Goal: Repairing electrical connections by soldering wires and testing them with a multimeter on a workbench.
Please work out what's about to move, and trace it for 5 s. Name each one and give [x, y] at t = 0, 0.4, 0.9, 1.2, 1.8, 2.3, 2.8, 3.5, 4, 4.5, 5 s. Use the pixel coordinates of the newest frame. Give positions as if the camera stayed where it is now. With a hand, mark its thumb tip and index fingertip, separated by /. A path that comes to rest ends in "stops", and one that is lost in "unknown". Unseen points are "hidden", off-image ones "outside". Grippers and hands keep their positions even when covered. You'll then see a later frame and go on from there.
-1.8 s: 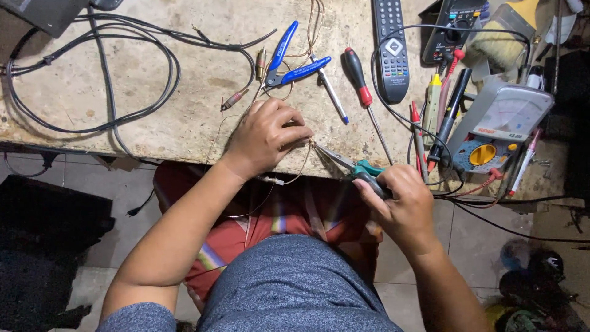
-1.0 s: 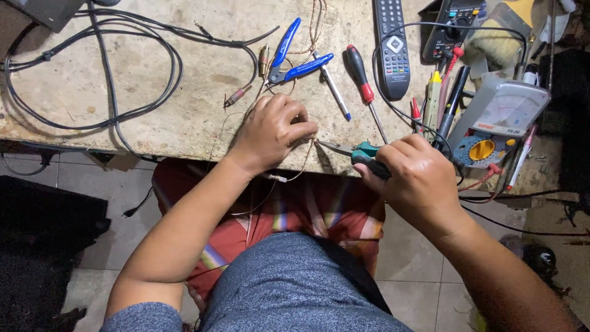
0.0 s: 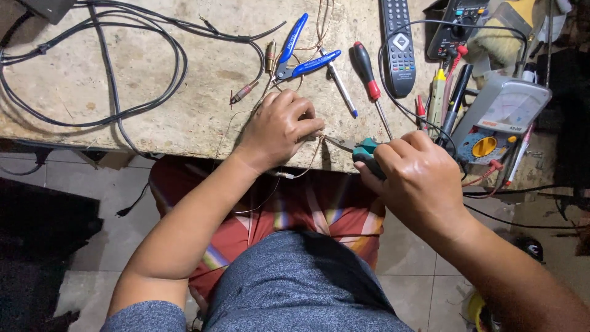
green-handled needle-nose pliers: [363, 151] [370, 154] [379, 160] [381, 162] [381, 168] [384, 172] [385, 173] [378, 170] [395, 145] [389, 144] [389, 144]
red and black screwdriver: [374, 92] [374, 92] [374, 92] [374, 92] [374, 92] [374, 92] [374, 92] [374, 92] [374, 92] [374, 89] [494, 80]
thin copper cable with metal plug: [321, 138] [320, 139] [320, 138] [320, 138] [319, 138] [319, 139] [318, 139] [310, 164] [309, 150] [311, 144] [312, 141]
left hand: [302, 121]/[320, 124] [297, 120]/[322, 125] [321, 131]/[313, 128] [322, 130]/[313, 127] [320, 130]/[313, 129] [318, 130]/[312, 128] [317, 130]/[312, 127] [324, 134]/[323, 131] [319, 138]/[324, 129] [317, 140]/[322, 129] [314, 137]/[325, 124]
right hand: [360, 164]/[391, 171] [359, 164]/[385, 172] [369, 170]/[387, 173] [365, 176]/[384, 179] [363, 177]/[384, 183] [358, 181]/[377, 191] [363, 178]/[379, 191] [361, 177]/[377, 188] [372, 161]/[388, 171] [371, 96]/[381, 93] [471, 81]/[508, 75]

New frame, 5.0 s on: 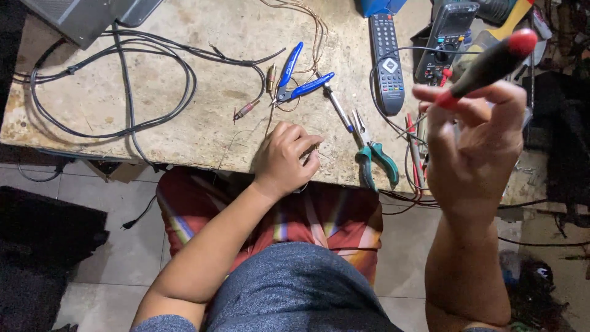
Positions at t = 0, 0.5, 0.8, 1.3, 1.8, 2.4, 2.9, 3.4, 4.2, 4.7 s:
red and black screwdriver: [449, 99] [391, 130] [393, 138] [360, 144] [356, 144] [345, 151] [347, 152] [342, 147] [344, 151] [360, 161]
left hand: [310, 152]/[320, 140] [312, 152]/[322, 139] [310, 150]/[322, 141] [311, 150]/[322, 142] [312, 149]/[322, 143] [312, 149]/[322, 142] [313, 150]/[321, 142] [313, 151]/[321, 142] [313, 152]/[322, 141] [292, 133]/[317, 137]
right hand: [438, 101]/[466, 95] [381, 138]/[398, 99] [385, 146]/[417, 116] [364, 156]/[402, 132] [363, 156]/[397, 133] [353, 164]/[369, 143] [343, 164]/[376, 145] [343, 159]/[375, 141] [342, 165]/[361, 155] [381, 178]/[382, 165]

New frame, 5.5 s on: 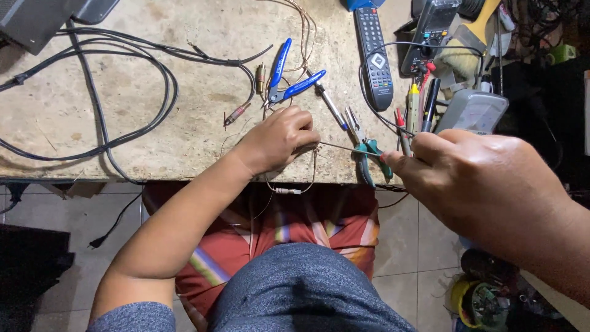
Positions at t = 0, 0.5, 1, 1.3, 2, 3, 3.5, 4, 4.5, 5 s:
red and black screwdriver: [383, 157] [378, 159] [379, 158] [379, 159] [381, 160] [387, 154] [401, 154] [396, 159] [387, 159] [425, 127]
thin copper cable with metal plug: [316, 148] [314, 151] [314, 151] [314, 151] [315, 151] [315, 151] [314, 150] [314, 150] [313, 149] [310, 128]
left hand: [294, 142]/[315, 140] [302, 132]/[313, 141] [297, 130]/[313, 140] [295, 131]/[313, 141] [295, 131]/[314, 140] [308, 136]/[311, 138] [306, 136]/[309, 138] [305, 136]/[307, 140] [306, 135]/[306, 141] [301, 128]/[312, 119]
right hand: [427, 172]/[386, 155] [396, 175]/[398, 169] [414, 170]/[384, 160] [419, 173]/[386, 161] [422, 176]/[388, 161] [406, 160]/[402, 165] [438, 168]/[398, 150] [403, 174]/[391, 153] [395, 178]/[378, 160] [419, 141]/[419, 125]

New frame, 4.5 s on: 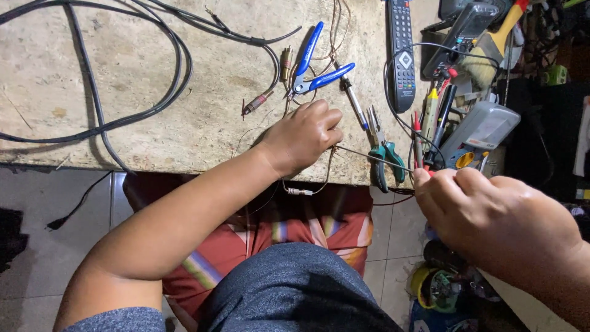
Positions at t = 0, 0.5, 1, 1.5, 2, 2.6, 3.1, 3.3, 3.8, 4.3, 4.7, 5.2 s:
red and black screwdriver: [424, 173] [462, 143] [399, 125] stops
thin copper cable with metal plug: [333, 149] [336, 129] [339, 158] [334, 158] [334, 161] [335, 156] [332, 155] [333, 155] [339, 154] [340, 157] [334, 158] [329, 155]
left hand: [327, 134]/[326, 140] [325, 127]/[341, 119] [339, 160]/[343, 149] [332, 155]/[329, 145] [338, 159]/[338, 154] [333, 153]/[332, 150] [326, 147]/[325, 146] [330, 150]/[326, 150] [333, 155]/[334, 147] [335, 159]/[338, 149] [331, 158]/[331, 148] [331, 159]/[328, 146]
right hand: [434, 195]/[419, 175] [458, 158]/[461, 141] [340, 163]/[343, 152] [335, 163]/[339, 157] [338, 162]/[339, 158] [337, 161]/[339, 148] [339, 159]/[339, 154] [340, 161]/[340, 158] [351, 157]/[346, 157] [351, 156]/[348, 153] [344, 151]/[339, 149] [340, 150]/[337, 151]

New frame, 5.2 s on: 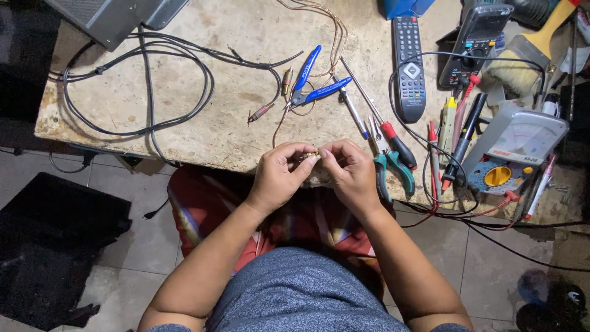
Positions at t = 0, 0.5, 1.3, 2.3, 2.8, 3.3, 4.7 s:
green-handled needle-nose pliers: [384, 157] [384, 157] [384, 157] [384, 157] [384, 157] [384, 157] [351, 192]
left hand: [314, 158]/[314, 147] [308, 157]/[312, 151] [309, 148]/[311, 138] [312, 156]/[318, 151] [316, 161]/[316, 152] [317, 165]/[316, 157] [304, 162]/[300, 156]
right hand: [321, 150]/[321, 151] [319, 153]/[318, 152] [322, 149]/[318, 155] [325, 152]/[324, 151] [323, 160]/[321, 161] [322, 162]/[321, 162] [339, 201]/[364, 208]

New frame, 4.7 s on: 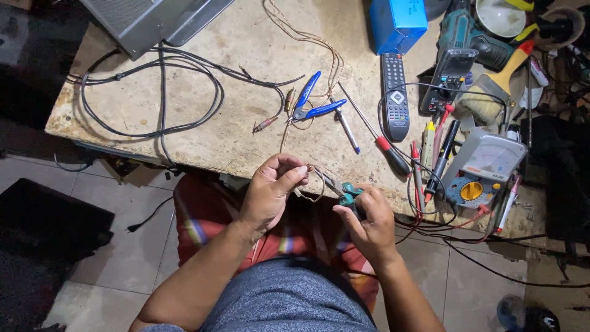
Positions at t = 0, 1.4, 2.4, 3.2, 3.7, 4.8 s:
green-handled needle-nose pliers: [348, 195] [341, 189] [342, 189] [353, 192] [349, 186] [331, 144]
thin copper cable with metal plug: [312, 168] [305, 174] [309, 179] [314, 189] [305, 171] [295, 178]
left hand: [304, 169]/[300, 163] [300, 175]/[280, 167] [305, 180]/[280, 175] [308, 188]/[301, 180] [301, 177]/[281, 164] [294, 183]/[266, 177]
right hand: [335, 205]/[357, 212] [334, 203]/[354, 202] [333, 203]/[354, 201] [342, 204]/[366, 201] [346, 199]/[359, 198] [295, 170]/[311, 168]

